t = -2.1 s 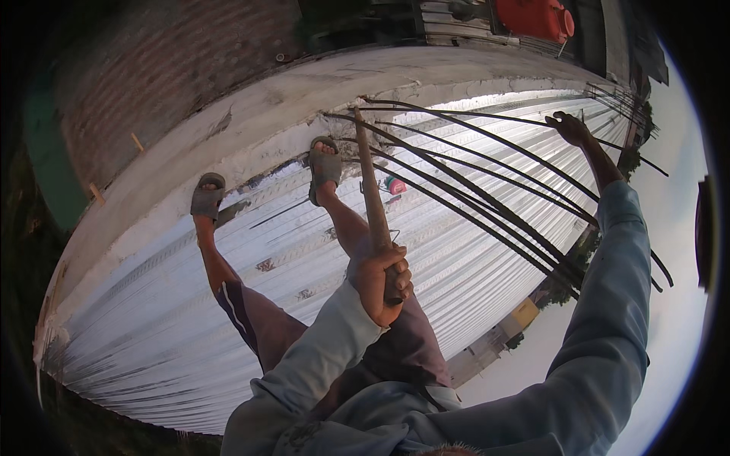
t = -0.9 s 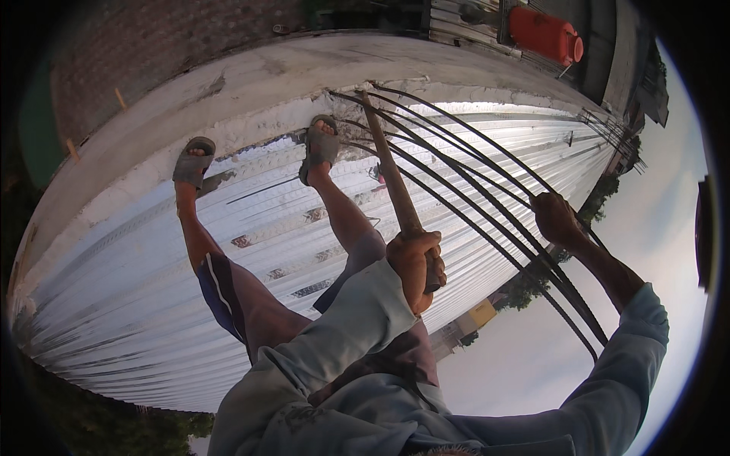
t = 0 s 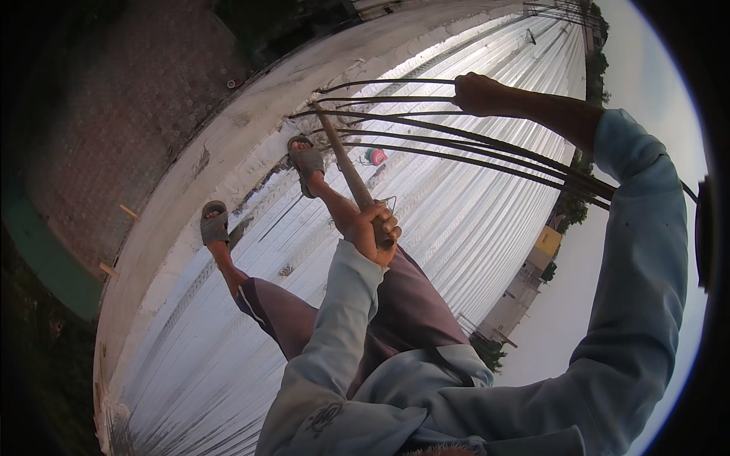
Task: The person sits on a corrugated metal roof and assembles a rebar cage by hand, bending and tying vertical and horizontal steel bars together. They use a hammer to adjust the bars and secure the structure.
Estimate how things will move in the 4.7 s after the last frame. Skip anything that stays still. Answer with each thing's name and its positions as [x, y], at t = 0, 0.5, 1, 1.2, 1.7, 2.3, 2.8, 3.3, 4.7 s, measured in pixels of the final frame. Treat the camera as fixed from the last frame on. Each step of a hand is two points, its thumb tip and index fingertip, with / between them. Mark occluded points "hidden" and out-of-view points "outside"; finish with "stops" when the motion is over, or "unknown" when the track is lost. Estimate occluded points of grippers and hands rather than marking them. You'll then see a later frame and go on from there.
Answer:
rusty metal pipe bending tool: [350, 173] [347, 183] [336, 193] [324, 183] [305, 195] [307, 261] [386, 361] [457, 313] [461, 304]
left hand: [381, 204]/[378, 205] [350, 226]/[350, 230] [321, 244]/[312, 248] [307, 226]/[298, 229] [291, 256]/[291, 258] [305, 351]/[303, 354] [442, 419]/[422, 432] [276, 310]/[274, 320] [416, 275]/[406, 276]
right hand: [453, 102]/[462, 94] [453, 91]/[454, 93] [443, 111]/[440, 105] [411, 135]/[413, 126] [291, 181]/[279, 194] [275, 244]/[271, 250] [345, 286]/[336, 292] [469, 300]/[461, 301] [461, 303]/[458, 305]

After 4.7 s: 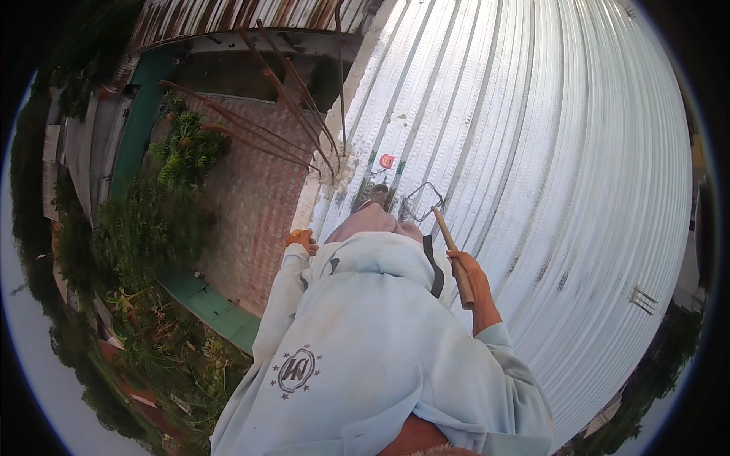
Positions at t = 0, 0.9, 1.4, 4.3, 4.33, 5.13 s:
rusty metal pipe bending tool: [453, 253] [467, 187] [475, 139] [424, 149] stops
square steel rebar stirrup: [423, 202] hidden hidden [411, 123] [404, 120] [345, 153]
left hand: [310, 230]/[310, 234] [283, 124]/[270, 116] [286, 109]/[287, 114] unknown
right hand: [448, 252]/[449, 256] [461, 184]/[462, 188] [468, 137]/[471, 142] [419, 112]/[421, 111] [414, 110]/[415, 108] [342, 137]/[343, 139]

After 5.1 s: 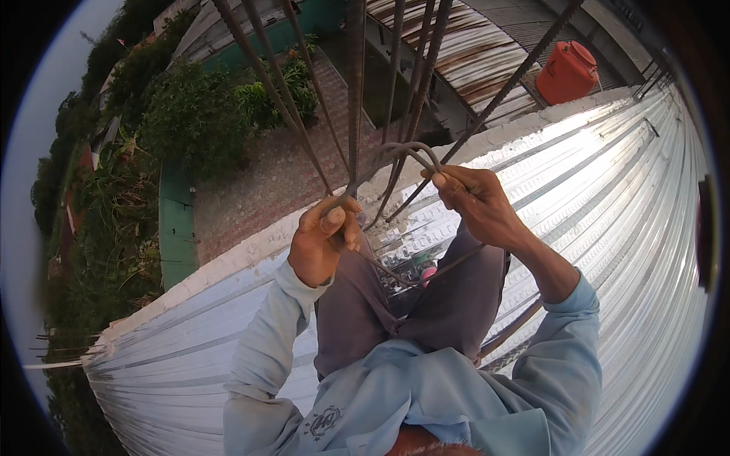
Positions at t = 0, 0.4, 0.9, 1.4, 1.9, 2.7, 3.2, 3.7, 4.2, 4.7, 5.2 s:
square steel rebar stirrup: [408, 217] [418, 237] [412, 239] [404, 239] hidden hidden hidden hidden hidden hidden hidden
left hand: [339, 199]/[358, 208] [367, 220]/[361, 245] [355, 214]/[355, 244] [353, 192]/[357, 191] unknown
right hand: [437, 177]/[430, 187] [445, 208]/[453, 223] [444, 207]/[451, 226] [432, 208]/[431, 212] unknown

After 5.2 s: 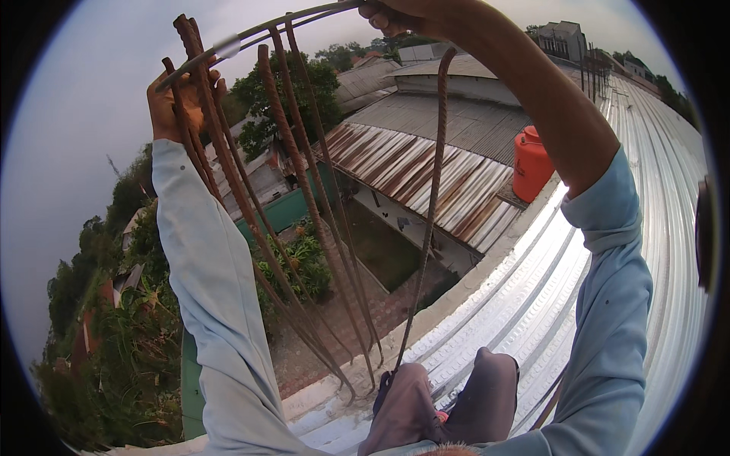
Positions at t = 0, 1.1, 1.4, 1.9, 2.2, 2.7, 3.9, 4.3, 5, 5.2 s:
square steel rebar stirrup: [262, 34] [303, 73] [291, 69] [283, 68] [286, 75] [276, 67] [274, 70] [281, 67] [265, 58] [262, 65]
left hand: [183, 63]/[205, 54] [211, 58]/[227, 59] [206, 64]/[222, 65] [191, 66]/[217, 70] [170, 65]/[212, 79] [173, 71]/[215, 72] [159, 79]/[221, 64] [172, 69]/[234, 60] [166, 71]/[203, 78] [151, 81]/[193, 88]
right hand: [363, 13]/[356, 18] [378, 84]/[346, 107] [418, 75]/[391, 76] [408, 59]/[368, 72] [391, 42]/[357, 53] [391, 44]/[348, 59] [402, 40]/[344, 62] [395, 40]/[348, 62] [394, 44]/[344, 68] [382, 44]/[340, 65]

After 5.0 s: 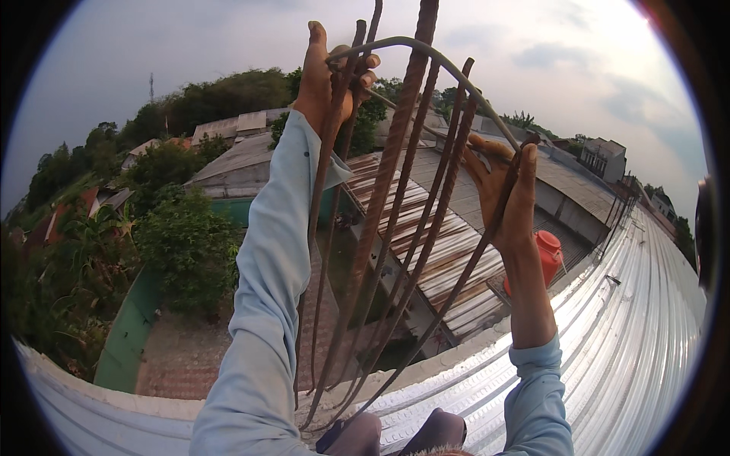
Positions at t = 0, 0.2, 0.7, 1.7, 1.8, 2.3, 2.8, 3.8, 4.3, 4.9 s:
square steel rebar stirrup: [422, 87] [427, 95] [439, 103] [446, 139] [451, 162] [496, 224] [490, 234] [384, 311] [362, 342] [372, 353]
left hand: [300, 23]/[339, 60] [281, 22]/[324, 63] [323, 41]/[351, 59] [321, 71]/[355, 66] [316, 83]/[346, 75] [308, 135]/[338, 118] [291, 132]/[312, 138] [278, 265]/[274, 238] [268, 297]/[268, 283] [269, 287]/[283, 287]
right hand: [535, 151]/[481, 144] [528, 145]/[478, 137] [525, 151]/[482, 137] [521, 177]/[481, 153] [515, 192]/[478, 167] [492, 229]/[461, 200] [478, 220]/[447, 201] [428, 323]/[416, 294] [410, 352]/[396, 332] [388, 311]/[379, 314]

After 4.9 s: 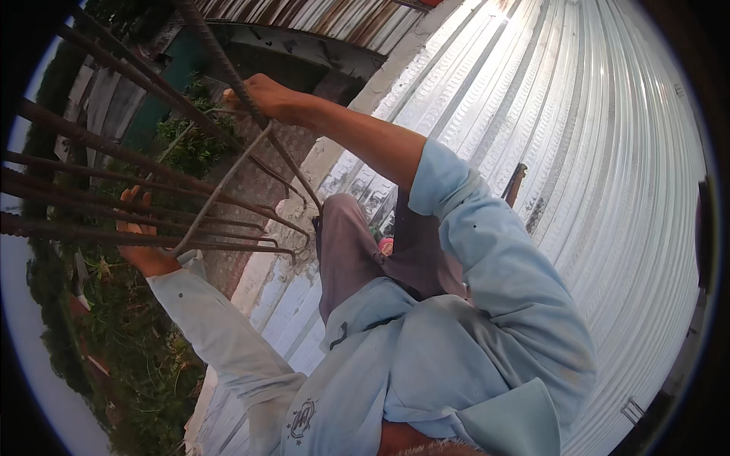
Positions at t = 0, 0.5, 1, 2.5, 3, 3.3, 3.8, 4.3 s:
rusty metal pipe bending tool: [512, 194] [512, 194] [482, 254] [296, 283] [324, 197] [326, 176] [306, 205] [294, 231]
square steel rebar stirrup: [205, 177] [197, 170] [202, 187] [141, 264] [164, 280] stops
left hand: [116, 211]/[128, 192] [151, 234]/[152, 210] [122, 219]/[128, 196] [135, 188]/[137, 173] [142, 194]/[130, 199] [151, 234]/[148, 211] [192, 247]/[191, 231] [213, 240]/[219, 231]
right hand: [230, 97]/[231, 106] [502, 244]/[504, 250] [480, 259]/[491, 264] [397, 322]/[416, 287] [314, 301]/[292, 255] [299, 298]/[289, 246] [308, 279]/[295, 236] [312, 274]/[300, 235]

